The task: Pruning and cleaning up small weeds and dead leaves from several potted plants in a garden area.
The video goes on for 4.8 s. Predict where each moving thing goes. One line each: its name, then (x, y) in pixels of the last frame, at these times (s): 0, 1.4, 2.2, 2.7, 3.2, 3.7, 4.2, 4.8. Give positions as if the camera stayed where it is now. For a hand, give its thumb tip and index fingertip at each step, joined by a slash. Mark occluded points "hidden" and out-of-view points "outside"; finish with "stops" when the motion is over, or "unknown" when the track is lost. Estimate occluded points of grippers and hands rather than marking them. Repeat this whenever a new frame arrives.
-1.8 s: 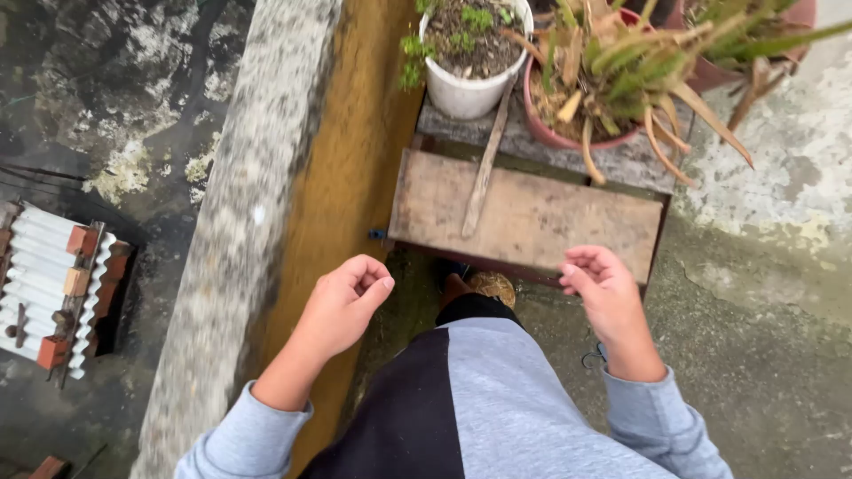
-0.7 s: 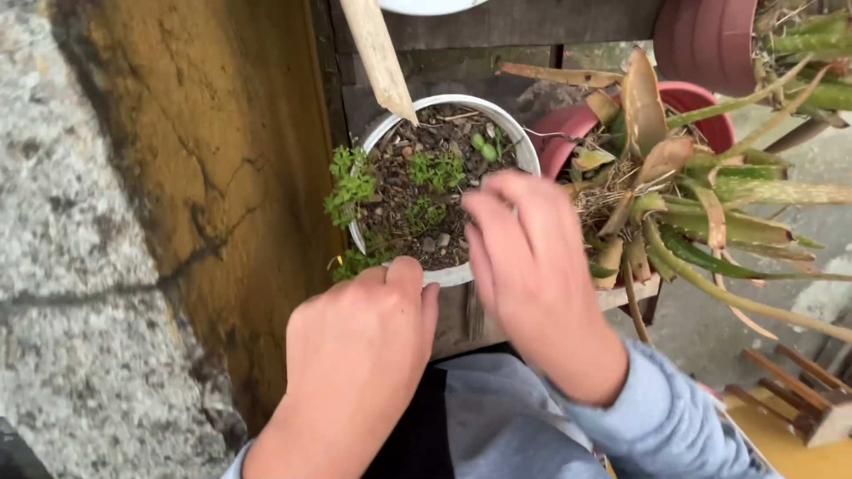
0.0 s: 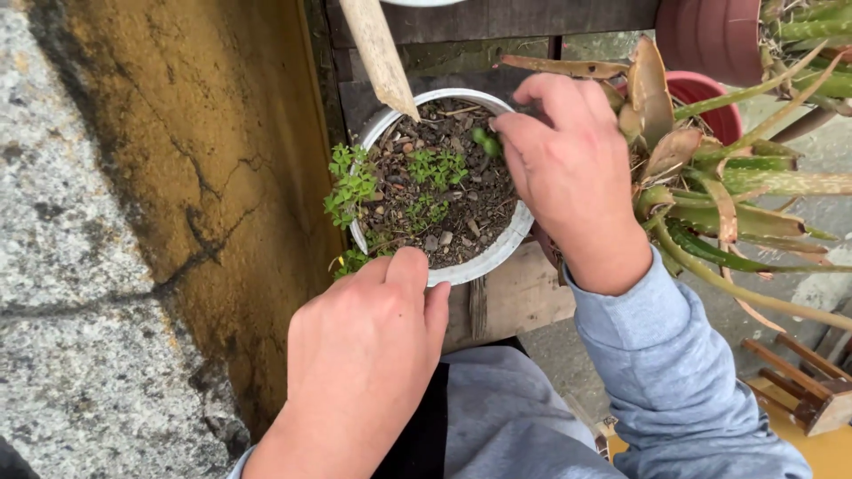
left hand: (445, 292)/(413, 289) (445, 294)/(415, 293) (446, 293)/(416, 292) (448, 294)/(418, 293) (448, 295)/(417, 295) (448, 293)/(417, 293) (485, 299)/(463, 240) (461, 275)/(423, 306)
right hand: (509, 134)/(502, 121) (519, 141)/(514, 134) (503, 146)/(499, 128) (509, 143)/(503, 131) (506, 152)/(502, 132) (506, 140)/(508, 132) (460, 300)/(465, 294) (521, 149)/(509, 128)

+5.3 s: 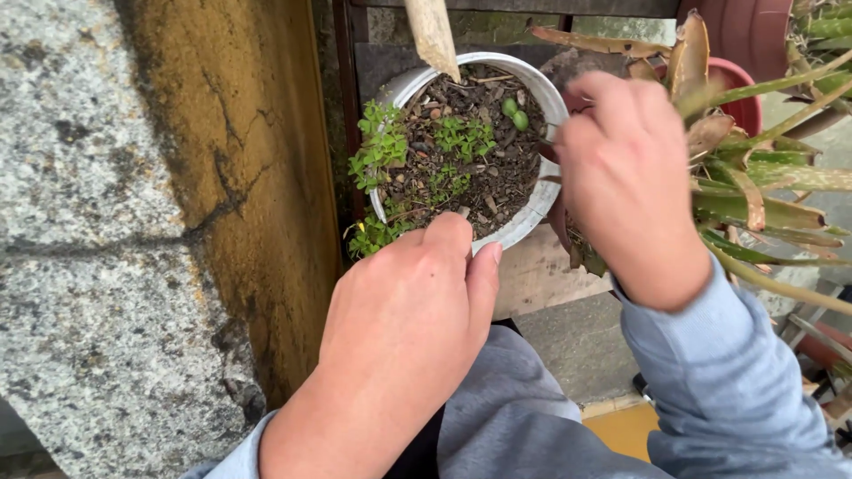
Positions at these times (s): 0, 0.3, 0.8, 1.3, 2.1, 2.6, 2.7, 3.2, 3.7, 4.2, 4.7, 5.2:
left hand: (494, 252)/(454, 268) (534, 258)/(508, 242) (497, 245)/(454, 276) (492, 251)/(450, 275) (478, 239)/(445, 269) (506, 230)/(501, 244) (519, 245)/(520, 253) (515, 264)/(482, 303) (438, 319)/(434, 304) (462, 215)/(436, 273) (178, 142)/(259, 252) (164, 181)/(266, 287)
right hand: (567, 146)/(570, 135) (527, 286)/(538, 290) (574, 134)/(563, 126) (542, 125)/(563, 133) (548, 142)/(558, 149) (560, 278)/(563, 281) (483, 313)/(490, 302) (542, 283)/(558, 272) (533, 274)/(542, 267) (530, 257)/(542, 243) (483, 254)/(490, 235) (458, 223)/(468, 204)

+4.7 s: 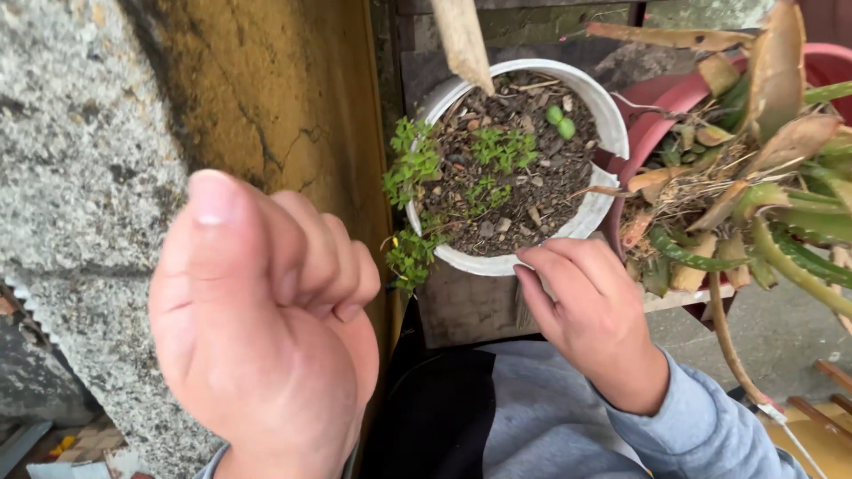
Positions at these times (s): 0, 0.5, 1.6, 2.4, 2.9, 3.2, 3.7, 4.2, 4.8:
left hand: (196, 188)/(269, 285) (180, 226)/(274, 318) (259, 211)/(311, 313) (362, 164)/(386, 236) (303, 160)/(329, 252) (320, 163)/(345, 259) (346, 170)/(373, 242) (354, 173)/(378, 251) (358, 175)/(378, 255)
right hand: (521, 270)/(526, 252) (494, 238)/(503, 220) (498, 222)/(501, 215) (620, 257)/(624, 229) (552, 241)/(552, 228) (519, 249)/(530, 234) (522, 241)/(530, 240) (518, 239)/(527, 238) (533, 247)/(542, 245)

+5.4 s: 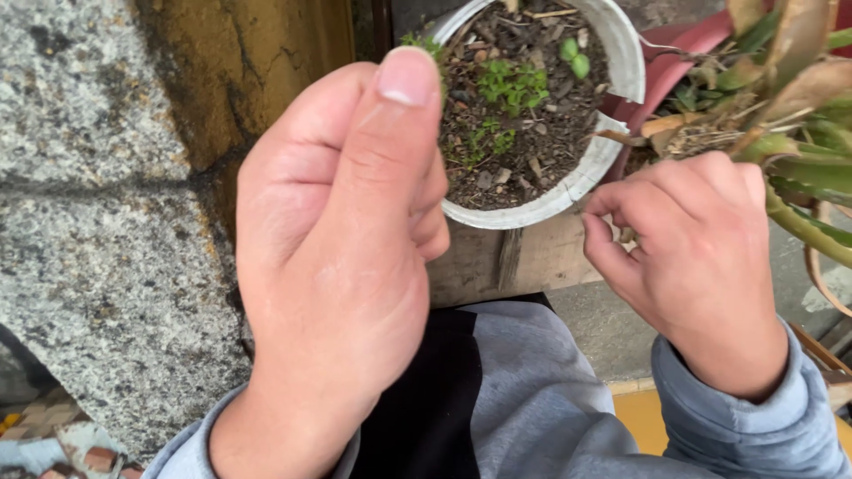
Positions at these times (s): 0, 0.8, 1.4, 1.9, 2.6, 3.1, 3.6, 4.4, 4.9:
bunch of small green weeds with roots: hidden (483, 207) (434, 194) (436, 204) hidden hidden hidden hidden hidden
left hand: (394, 68)/(420, 172) (479, 114)/(544, 140) (416, 72)/(476, 162) (425, 76)/(473, 169) (431, 92)/(468, 184) (446, 97)/(476, 192) (451, 102)/(474, 192) (463, 112)/(494, 136) (407, 81)/(426, 160)
right hand: (591, 216)/(600, 215) (506, 239)/(535, 200) (660, 135)/(674, 128) (590, 148)/(591, 127) (581, 54)/(594, 40) (521, 32)/(528, 9) (515, 31)/(529, 32) (493, 185)/(510, 154) (483, 157)/(511, 126)

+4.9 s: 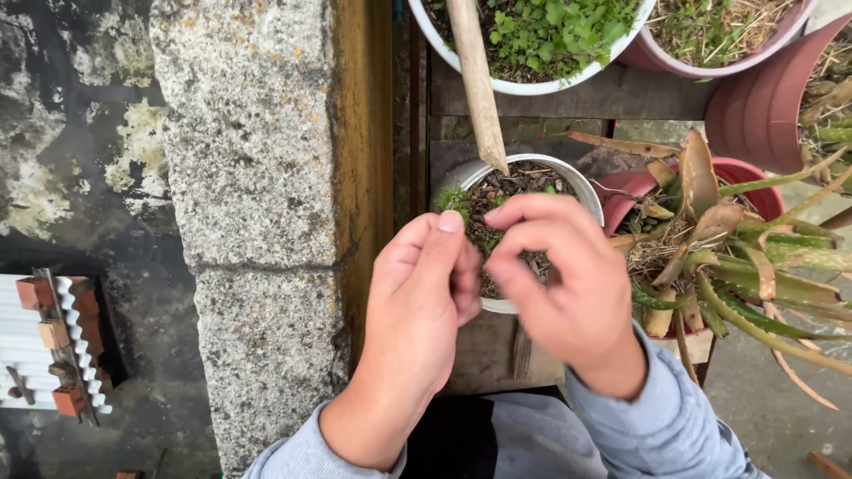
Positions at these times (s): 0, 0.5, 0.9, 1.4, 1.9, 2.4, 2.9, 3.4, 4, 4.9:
bunch of small green weeds with roots: hidden hidden hidden hidden hidden hidden hidden (562, 30) (475, 66) (466, 22)
left hand: (448, 217)/(458, 261) (445, 219)/(448, 273) (478, 228)/(483, 269) outside outside outside outside outside outside outside
right hand: (492, 260)/(507, 243) (505, 218)/(509, 206) (595, 272)/(610, 253) (559, 39)/(569, 21) (574, 38)/(594, 48) (589, 70)/(591, 68) outside (566, 7)/(558, 5) outside outside

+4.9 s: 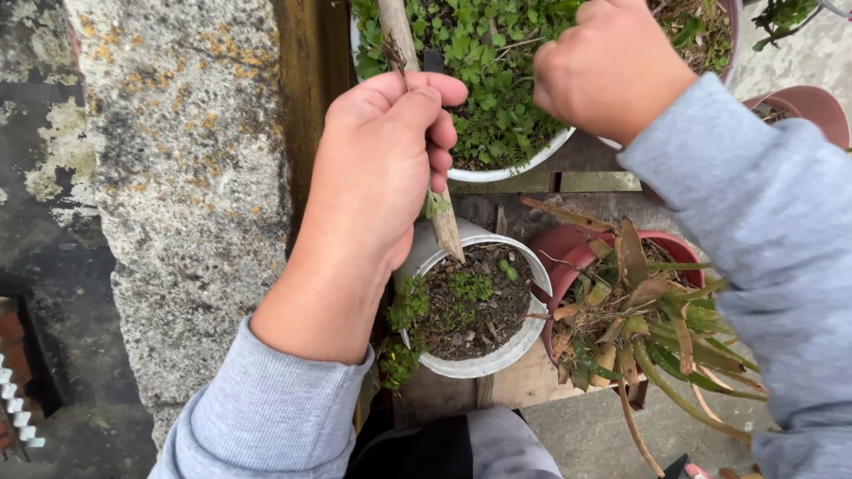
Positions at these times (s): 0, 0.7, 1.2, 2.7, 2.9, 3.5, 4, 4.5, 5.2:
bunch of small green weeds with roots: (426, 153) (432, 145) (420, 170) (426, 176) (430, 211) (420, 196) stops
left hand: (433, 89)/(462, 95) (408, 72)/(448, 78) (417, 68)/(429, 92) (437, 58)/(432, 110) (434, 55)/(423, 113) (446, 55)/(426, 103) (454, 56)/(437, 106) stops
right hand: (548, 83)/(574, 80) (475, 124)/(467, 53) (486, 128)/(491, 75) (435, 246)/(438, 119) (475, 220)/(473, 134) (562, 153)/(593, 117) (520, 136)/(545, 118) (577, 80)/(604, 95) (510, 118)/(526, 113)

